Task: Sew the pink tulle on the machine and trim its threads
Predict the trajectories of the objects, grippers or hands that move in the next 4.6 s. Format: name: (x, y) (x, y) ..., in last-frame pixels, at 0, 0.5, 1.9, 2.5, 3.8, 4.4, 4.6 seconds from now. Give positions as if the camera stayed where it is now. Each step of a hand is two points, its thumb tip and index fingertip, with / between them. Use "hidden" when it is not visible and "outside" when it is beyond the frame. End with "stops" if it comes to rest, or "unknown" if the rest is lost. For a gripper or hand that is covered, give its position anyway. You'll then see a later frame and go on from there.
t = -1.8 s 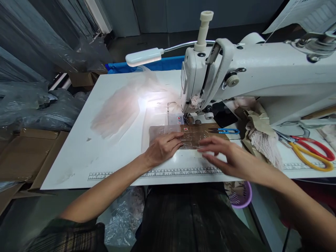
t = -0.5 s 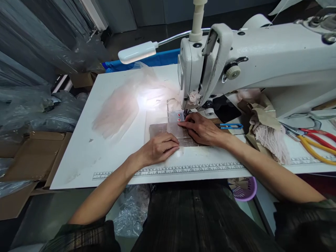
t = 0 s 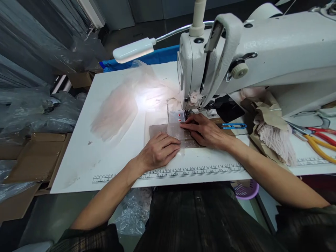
sheer pink tulle piece: (167, 128) (168, 128) (171, 125) (174, 125) (173, 121) stops
left hand: (179, 150)/(180, 150) (180, 151)/(182, 150) (184, 128)/(184, 120) (183, 129)/(185, 120) (184, 133)/(185, 129) (185, 129)/(185, 121) (186, 128)/(184, 118)
right hand: (190, 131)/(180, 128) (191, 131)/(180, 127) (195, 137)/(185, 135) (195, 136)/(185, 133) (194, 134)/(185, 133) (194, 131)/(185, 124) (198, 128)/(189, 120)

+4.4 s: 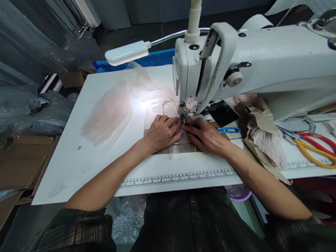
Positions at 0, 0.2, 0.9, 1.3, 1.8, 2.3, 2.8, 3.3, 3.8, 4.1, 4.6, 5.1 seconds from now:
sheer pink tulle piece: (170, 125) (171, 125) (169, 120) (169, 121) (169, 124) (168, 121) (168, 119) (166, 117) (166, 112) (164, 109) (163, 105) (157, 93)
left hand: (181, 133)/(181, 125) (181, 132)/(180, 122) (182, 140)/(181, 140) (182, 141)/(182, 143) (182, 149)/(183, 145) (180, 151)/(182, 145) (179, 146)/(181, 137) (178, 142)/(181, 131) (178, 142)/(180, 126) (178, 143)/(180, 123) (177, 134)/(178, 116) (167, 113)/(171, 106)
right hand: (189, 135)/(181, 128) (193, 132)/(184, 124) (195, 130)/(186, 126) (191, 134)/(182, 130) (191, 137)/(181, 134) (192, 139)/(181, 136) (189, 135)/(180, 128) (189, 134)/(181, 129) (188, 133)/(182, 128) (194, 123)/(189, 127) (195, 125)/(193, 126) (192, 132)/(187, 123)

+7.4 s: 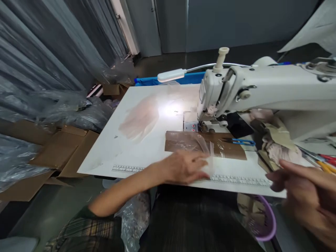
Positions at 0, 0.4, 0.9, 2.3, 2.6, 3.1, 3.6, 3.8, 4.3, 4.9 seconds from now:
sheer pink tulle piece: (197, 146) (197, 146) (212, 139) (172, 139) (168, 143) (186, 145) (192, 140) (191, 138) (188, 134) (181, 138)
left hand: (207, 175)/(204, 163) (191, 141)/(189, 135) (195, 143)/(191, 139) (169, 125)/(167, 118) (160, 120)/(166, 114) (195, 144)/(197, 129) (189, 155)/(193, 151) (189, 157)/(192, 150) (187, 129)/(185, 138) (181, 129)/(184, 136)

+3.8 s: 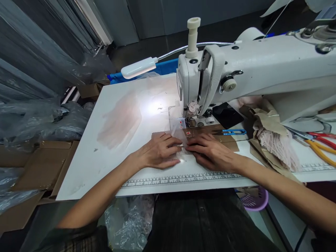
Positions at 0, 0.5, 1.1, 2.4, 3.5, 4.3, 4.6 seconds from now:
sheer pink tulle piece: (178, 139) (173, 136) (167, 142) (172, 141) (177, 148) (175, 142) (176, 145)
left hand: (179, 161)/(181, 152) (172, 130)/(171, 141) (165, 132)/(169, 140) (172, 140)/(180, 140) (170, 161)/(172, 162) (176, 155)/(182, 154) (183, 163)/(183, 162)
right hand: (197, 154)/(186, 150) (185, 161)/(175, 153) (180, 146)/(171, 136) (186, 162)/(178, 160) (195, 152)/(183, 150) (191, 145)/(182, 142) (191, 146)/(181, 144)

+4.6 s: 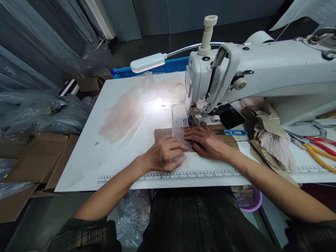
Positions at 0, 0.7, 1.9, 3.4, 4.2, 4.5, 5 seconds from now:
sheer pink tulle piece: (178, 142) (181, 137) stops
left hand: (186, 159)/(185, 159) (176, 150)/(181, 143) (184, 152)/(185, 151) (187, 161)/(185, 141) (184, 148)/(184, 134) (184, 147)/(183, 134) (183, 145)/(185, 131)
right hand: (193, 144)/(183, 142) (193, 139)/(185, 132) (196, 138)/(187, 130) (198, 144)/(188, 141) stops

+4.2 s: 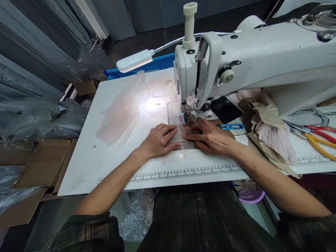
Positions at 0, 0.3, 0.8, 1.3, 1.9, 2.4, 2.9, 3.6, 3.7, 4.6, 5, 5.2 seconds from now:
sheer pink tulle piece: (178, 137) (178, 136) (179, 135) (178, 134) (179, 132) (179, 132) (179, 132) (178, 131) (178, 128) (180, 127) (179, 124) (175, 119)
left hand: (180, 146)/(179, 131) (180, 145)/(179, 132) (179, 143)/(180, 129) (182, 138)/(182, 128) (181, 133)/(184, 121) (181, 132)/(184, 121) (181, 132)/(184, 121) (181, 132)/(184, 124) (182, 133)/(185, 130) (183, 131)/(183, 122) (182, 141)/(183, 141) (176, 123)/(177, 126)
right hand: (194, 141)/(184, 138) (194, 141)/(184, 138) (195, 141)/(183, 138) (195, 141)/(183, 137) (194, 137)/(184, 130) (194, 137)/(184, 130) (194, 136)/(184, 131) (193, 137)/(182, 130) (194, 137)/(182, 129) (199, 128)/(191, 121) (200, 128)/(193, 126) (195, 135)/(186, 130)

